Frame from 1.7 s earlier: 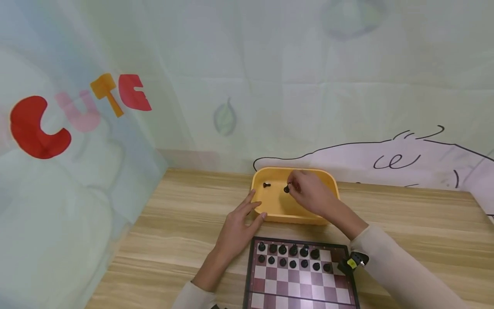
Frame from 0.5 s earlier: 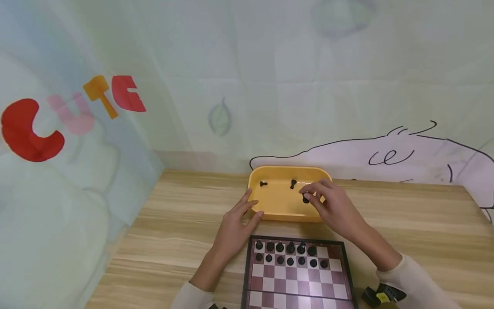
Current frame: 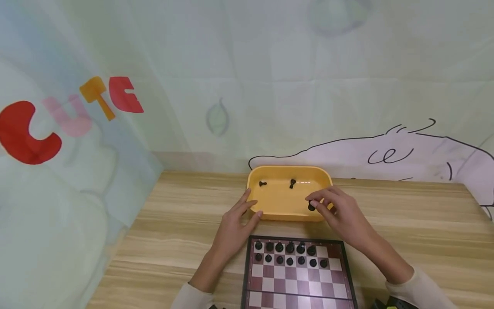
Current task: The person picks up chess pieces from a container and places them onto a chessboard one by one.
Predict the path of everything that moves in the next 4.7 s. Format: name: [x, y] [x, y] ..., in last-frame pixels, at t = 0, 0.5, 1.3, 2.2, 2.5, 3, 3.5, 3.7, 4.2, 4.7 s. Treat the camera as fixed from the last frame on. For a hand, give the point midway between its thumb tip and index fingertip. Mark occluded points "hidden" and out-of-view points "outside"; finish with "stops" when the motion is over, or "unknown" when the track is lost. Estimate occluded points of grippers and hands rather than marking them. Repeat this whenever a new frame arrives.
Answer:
black chess knight: [312, 206] [315, 220] [316, 231] [323, 246] stops
right hand: [300, 201] [303, 216] [303, 226] [311, 241] [311, 243] [311, 245] [309, 245] [310, 246] [309, 241] [311, 228]

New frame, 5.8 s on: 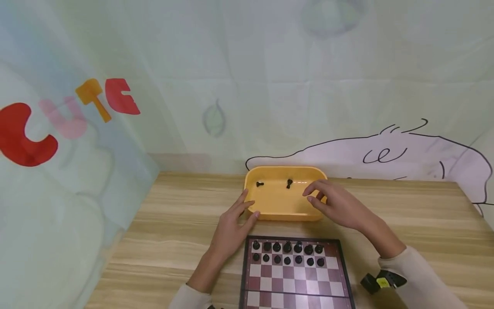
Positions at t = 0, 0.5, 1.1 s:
right hand: [297, 198] [291, 189] [286, 185]

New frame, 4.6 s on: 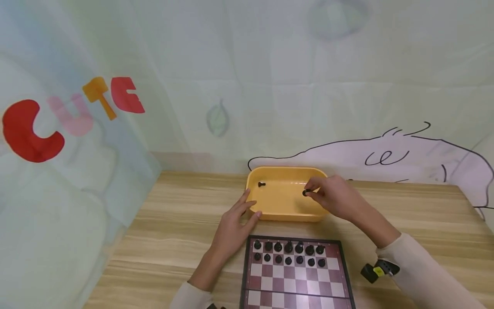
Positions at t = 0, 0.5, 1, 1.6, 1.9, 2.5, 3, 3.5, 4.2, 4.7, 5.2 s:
black chess rook: [306, 192] [312, 203] [317, 216] [327, 235] [330, 245] [331, 251] stops
right hand: [296, 193] [303, 206] [309, 217] [318, 236] [322, 245] [324, 252] [324, 252] [324, 251] [324, 251] [321, 228] [300, 196]

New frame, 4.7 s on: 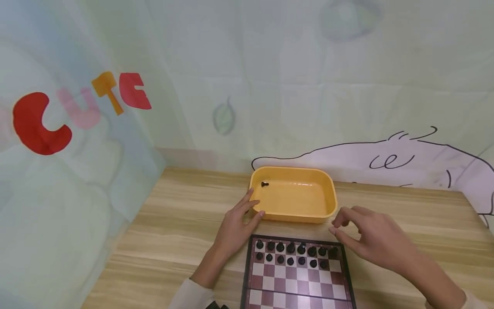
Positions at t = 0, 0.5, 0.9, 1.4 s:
right hand: [323, 229] [303, 197] [289, 185] [271, 182]

